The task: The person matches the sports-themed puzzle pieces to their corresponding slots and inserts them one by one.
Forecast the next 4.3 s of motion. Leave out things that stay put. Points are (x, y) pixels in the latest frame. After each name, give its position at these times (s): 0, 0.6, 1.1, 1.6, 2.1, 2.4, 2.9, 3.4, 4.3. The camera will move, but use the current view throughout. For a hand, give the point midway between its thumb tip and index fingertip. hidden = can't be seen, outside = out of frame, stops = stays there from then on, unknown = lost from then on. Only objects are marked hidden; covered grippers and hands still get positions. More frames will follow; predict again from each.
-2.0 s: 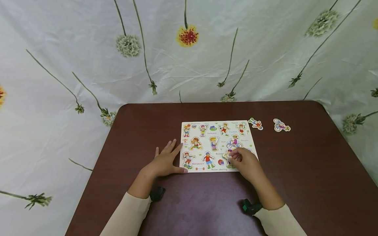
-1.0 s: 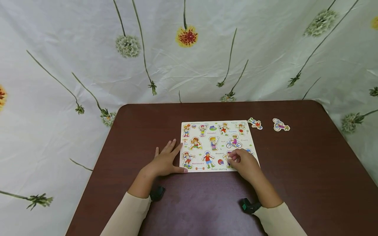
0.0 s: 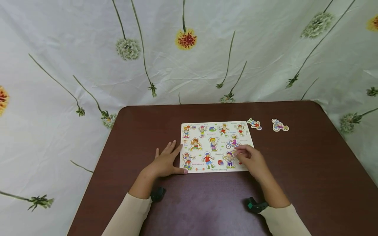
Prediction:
cyclist puzzle piece: (279, 126) (279, 126) (279, 126) (279, 126) (280, 126) (279, 126) (279, 126) (276, 126) (252, 131)
right hand: (227, 151) (246, 142) (268, 133) (274, 126) (273, 124) (272, 125) (273, 126) (270, 124) (246, 131)

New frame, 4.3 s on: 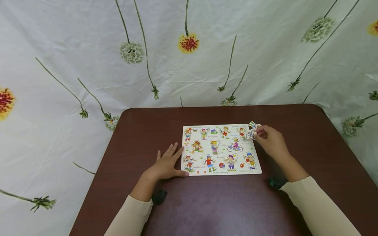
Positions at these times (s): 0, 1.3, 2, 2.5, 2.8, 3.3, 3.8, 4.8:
cyclist puzzle piece: (253, 134) (234, 145) stops
right hand: (247, 134) (227, 145) (227, 146) (229, 142) (233, 137) (244, 129) (253, 121) (251, 127)

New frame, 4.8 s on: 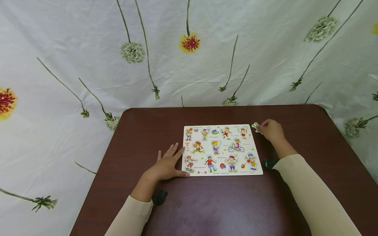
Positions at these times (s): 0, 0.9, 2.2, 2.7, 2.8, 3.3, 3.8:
roller skater puzzle piece: (259, 128) (256, 127) (224, 146) (212, 159) (211, 160) (211, 163) hidden
right hand: (252, 127) (250, 126) (215, 146) (205, 158) (204, 160) (202, 163) unknown

